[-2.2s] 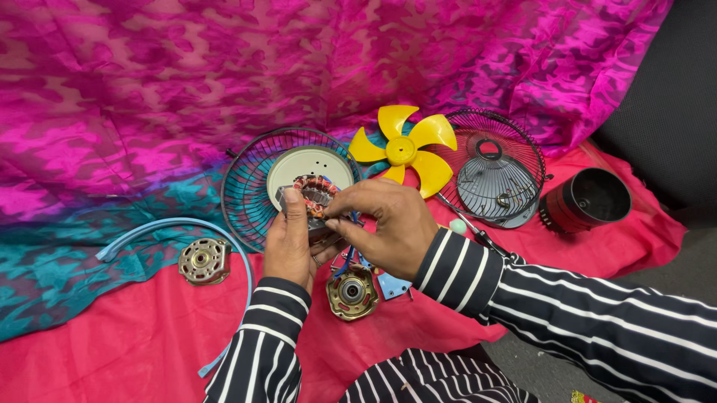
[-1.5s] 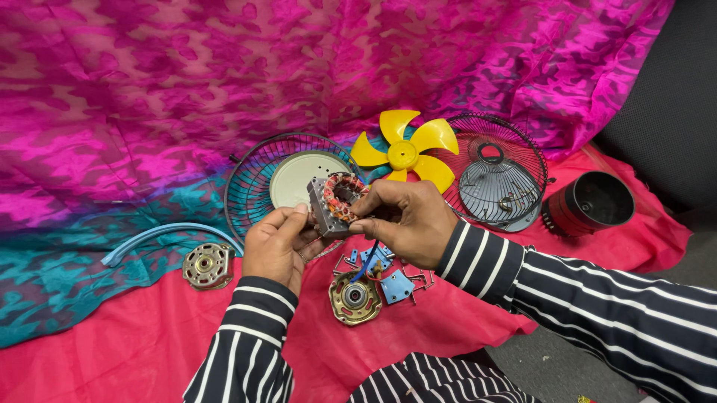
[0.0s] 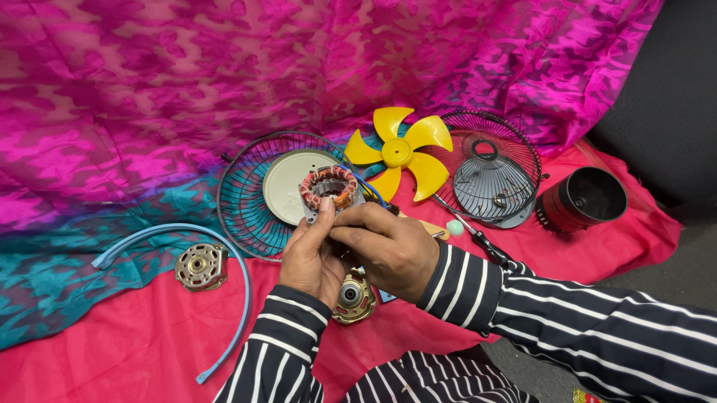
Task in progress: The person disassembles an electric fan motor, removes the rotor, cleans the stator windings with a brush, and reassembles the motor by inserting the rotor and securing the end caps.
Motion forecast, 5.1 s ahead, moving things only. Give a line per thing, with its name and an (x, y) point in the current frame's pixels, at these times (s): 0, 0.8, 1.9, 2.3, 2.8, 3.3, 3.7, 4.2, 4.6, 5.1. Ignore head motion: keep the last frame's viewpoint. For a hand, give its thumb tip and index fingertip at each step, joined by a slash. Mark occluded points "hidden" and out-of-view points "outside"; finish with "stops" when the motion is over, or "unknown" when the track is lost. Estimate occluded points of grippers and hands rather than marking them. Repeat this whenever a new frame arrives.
motor stator with copper windings and blue lead: (329, 194) (345, 188) (333, 204) (320, 227) (340, 215) (348, 215) (324, 212) (300, 229) (298, 232) (299, 237)
silver rotor with steel shaft: hidden hidden hidden hidden hidden hidden (397, 248) (397, 248) (399, 248) (338, 216)
left hand: (319, 203)/(340, 195) (328, 207)/(351, 187) (301, 230)/(324, 219) (293, 230)/(311, 221) (298, 220)/(322, 215) (302, 204)/(329, 206) (271, 200)/(321, 207) (251, 220)/(299, 237) (248, 222)/(292, 242) (258, 219)/(282, 227)
right hand: (352, 251)/(330, 231) (349, 260)/(336, 237) (336, 195)/(321, 162) (323, 232)/(315, 181) (334, 218)/(330, 182) (337, 215)/(329, 198) (368, 168)/(351, 168) (414, 248)/(413, 233) (426, 251)/(413, 237) (376, 222)/(371, 218)

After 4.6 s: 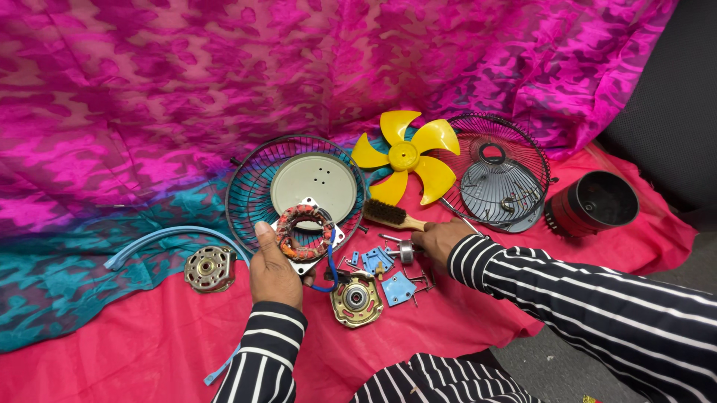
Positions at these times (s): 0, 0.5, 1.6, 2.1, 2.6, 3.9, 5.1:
motor stator with copper windings and blue lead: (305, 235) (306, 240) (329, 243) (333, 244) (340, 244) (355, 230) (355, 234)
silver rotor with steel shaft: (406, 252) (345, 221) (341, 244) (344, 248) (344, 242) (360, 232) (359, 235)
left hand: (256, 224)/(299, 245) (266, 221)/(289, 229) (306, 221)/(305, 240) (324, 219)/(312, 233) (309, 218)/(314, 235) (346, 225)/(347, 221) (358, 242)/(342, 227)
right hand: (433, 256)/(420, 241) (383, 227)/(378, 223) (363, 251)/(368, 250) (353, 241)/(361, 266) (368, 201)/(364, 241) (367, 229)/(352, 219) (364, 243)/(353, 227)

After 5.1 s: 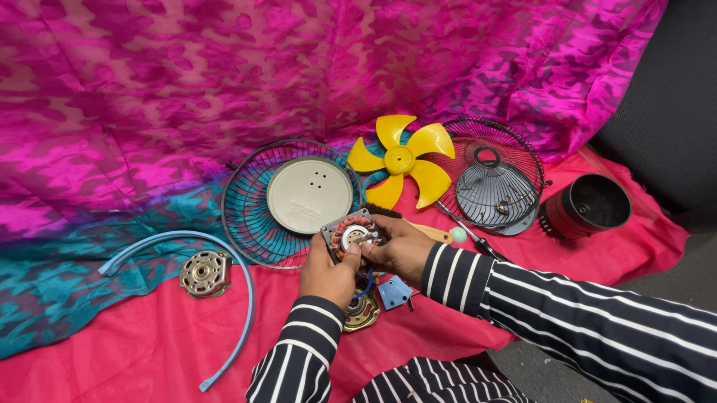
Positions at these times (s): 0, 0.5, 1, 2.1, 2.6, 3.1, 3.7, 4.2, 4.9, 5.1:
motor stator with copper windings and blue lead: (352, 237) (351, 242) (348, 242) (319, 241) (359, 227) (358, 227) (346, 230) (331, 252) (356, 262) (369, 264)
silver rotor with steel shaft: (356, 238) (354, 243) (352, 242) (331, 241) (362, 228) (361, 228) (348, 231) (341, 250) (361, 258) (369, 259)
left hand: (355, 245)/(339, 230) (352, 251)/(342, 236) (344, 241)/(332, 227) (336, 252)/(302, 229) (372, 250)/(319, 195) (387, 240)/(351, 206) (367, 239)/(352, 209) (329, 223)/(346, 232) (330, 238)/(375, 265) (347, 234)/(368, 256)
right hand: (362, 246)/(350, 230) (360, 254)/(352, 232) (360, 250)/(352, 227) (349, 248)/(346, 237) (381, 241)/(382, 244) (380, 242)/(374, 235) (368, 243)/(360, 254) (377, 239)/(369, 239) (362, 266)/(355, 240) (374, 260)/(367, 238)

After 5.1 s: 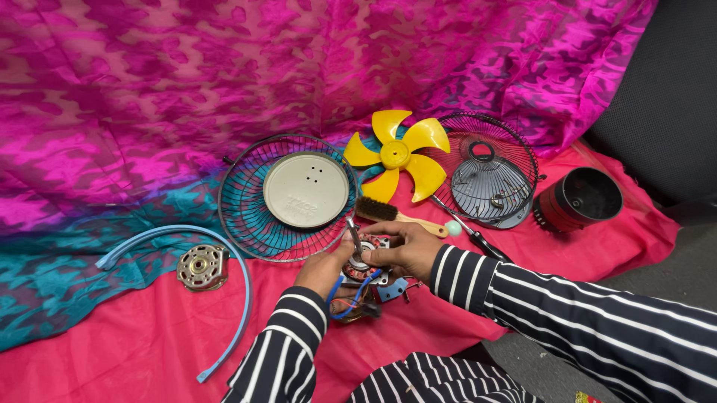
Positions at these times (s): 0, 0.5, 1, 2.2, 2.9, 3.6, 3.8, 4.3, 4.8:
motor stator with copper windings and blue lead: (362, 261) (381, 253) (406, 229) (402, 229) (413, 213) (408, 233) (404, 233) (409, 226) (409, 224)
silver rotor with steel shaft: (362, 256) (384, 257) (407, 232) (408, 240) (415, 211) (414, 243) (409, 242) (416, 236) (414, 232)
left hand: (339, 231)/(360, 253) (376, 246)/(367, 235) (402, 232)/(384, 219) (400, 228)/(374, 239) (389, 231)/(379, 263) (406, 224)/(408, 214) (402, 228)/(394, 222) (408, 231)/(381, 219) (407, 225)/(390, 219)
right hand: (367, 257)/(360, 235) (386, 239)/(376, 230) (415, 231)/(398, 217) (409, 224)/(396, 221) (433, 207)/(413, 210) (417, 224)/(396, 220) stops

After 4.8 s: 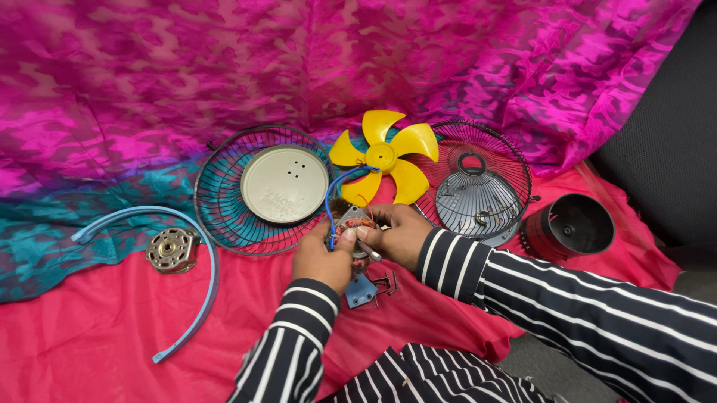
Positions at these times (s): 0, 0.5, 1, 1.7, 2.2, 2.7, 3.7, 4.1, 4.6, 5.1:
motor stator with copper windings and blue lead: (355, 233) (329, 242) (329, 249) (336, 246) (330, 242) (339, 232) (349, 230) (333, 231) (341, 231) (331, 229)
silver rotor with steel shaft: (358, 242) (334, 240) (337, 246) (338, 241) (337, 242) (352, 233) (352, 225) (333, 228) (343, 230) (371, 193)
left hand: (351, 234)/(340, 225) (321, 216)/(321, 229) (297, 198)/(315, 234) (324, 209)/(339, 214) (340, 206)/(337, 218) (358, 237)/(325, 225) (323, 203)/(331, 203) (307, 212)/(307, 208) (319, 214)/(318, 209) (304, 213)/(306, 211)
right hand: (357, 232)/(348, 229) (351, 238)/(348, 214) (359, 245)/(371, 247) (363, 252)/(358, 243) (347, 248)/(353, 251) (357, 242)/(358, 258) (363, 210)/(340, 214) (348, 237)/(329, 210) (361, 235)/(344, 223) (391, 166)/(374, 168)

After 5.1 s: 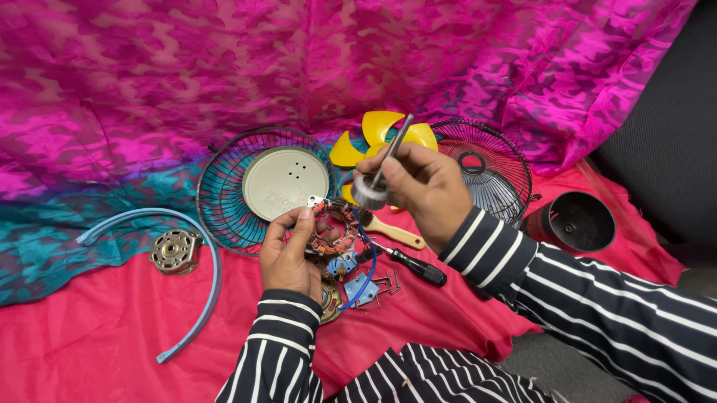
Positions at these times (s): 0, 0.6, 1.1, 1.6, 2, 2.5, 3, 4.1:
motor stator with copper windings and blue lead: (332, 228) (331, 227) (330, 211) (326, 207) (324, 204) (321, 206) (330, 205) (337, 202)
silver rotor with steel shaft: (371, 191) (378, 198) (371, 206) (370, 208) (359, 227) (393, 209) (361, 192) (352, 197)
left hand: (305, 213)/(306, 211) (302, 211)/(303, 207) (301, 197)/(300, 193) (301, 193)/(298, 192) (327, 209)/(296, 191) (321, 211)/(292, 189) (337, 215)/(309, 191) (342, 215)/(316, 184)
right hand: (390, 163)/(374, 166) (367, 217)/(369, 188) (341, 245)/(341, 214) (346, 240)/(341, 220) (333, 255)/(329, 230) (368, 214)/(373, 208) (356, 213)/(365, 171) (352, 222)/(356, 187)

